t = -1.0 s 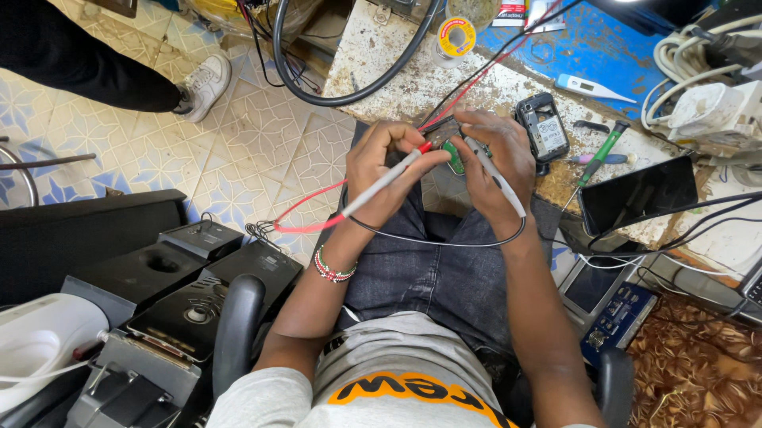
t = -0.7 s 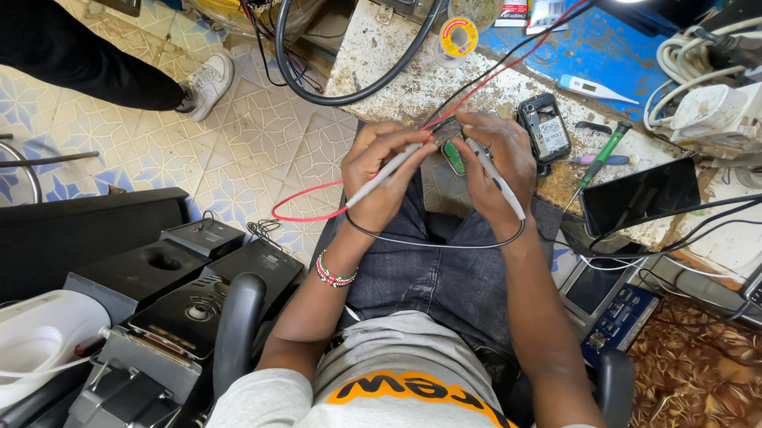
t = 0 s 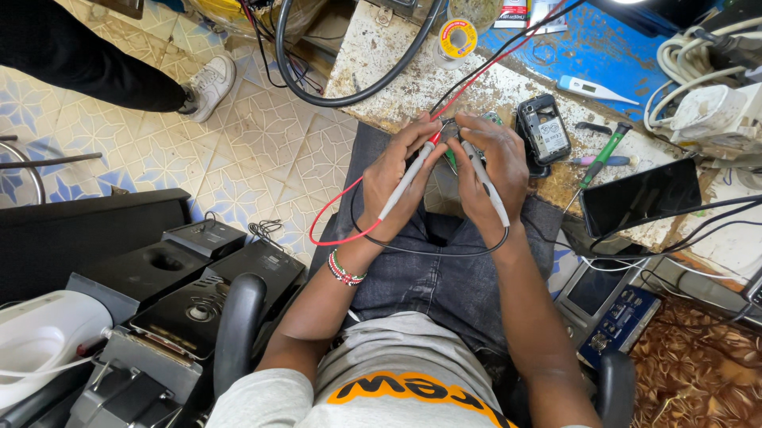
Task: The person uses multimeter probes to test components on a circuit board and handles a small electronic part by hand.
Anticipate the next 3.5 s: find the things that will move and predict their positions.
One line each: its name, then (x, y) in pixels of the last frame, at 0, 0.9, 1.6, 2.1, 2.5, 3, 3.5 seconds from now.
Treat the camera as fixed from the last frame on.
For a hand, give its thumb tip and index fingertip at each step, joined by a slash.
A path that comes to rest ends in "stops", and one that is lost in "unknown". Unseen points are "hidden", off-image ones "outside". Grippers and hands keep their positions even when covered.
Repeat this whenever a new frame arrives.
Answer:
grey multimeter probe with red lead: (407, 180) (413, 164) (430, 151) (427, 152) (424, 159) (420, 170) (346, 186)
grey multimeter probe with black lead: (485, 182) (483, 181) (492, 175) (488, 174) (489, 176) (466, 181) (473, 216)
small grey phone battery: (449, 128) (453, 128) hidden hidden hidden hidden (436, 173)
left hand: (442, 148)/(434, 126) (444, 138)/(442, 124) (452, 136)/(448, 127) (453, 137)/(447, 128) (451, 139)/(446, 133) (454, 151)/(450, 142) (381, 161)/(394, 162)
right hand: (452, 143)/(461, 135) (453, 142)/(460, 131) (457, 138)/(460, 120) (456, 142)/(461, 126) (453, 142)/(458, 130) (458, 134)/(452, 101) (444, 182)/(451, 160)

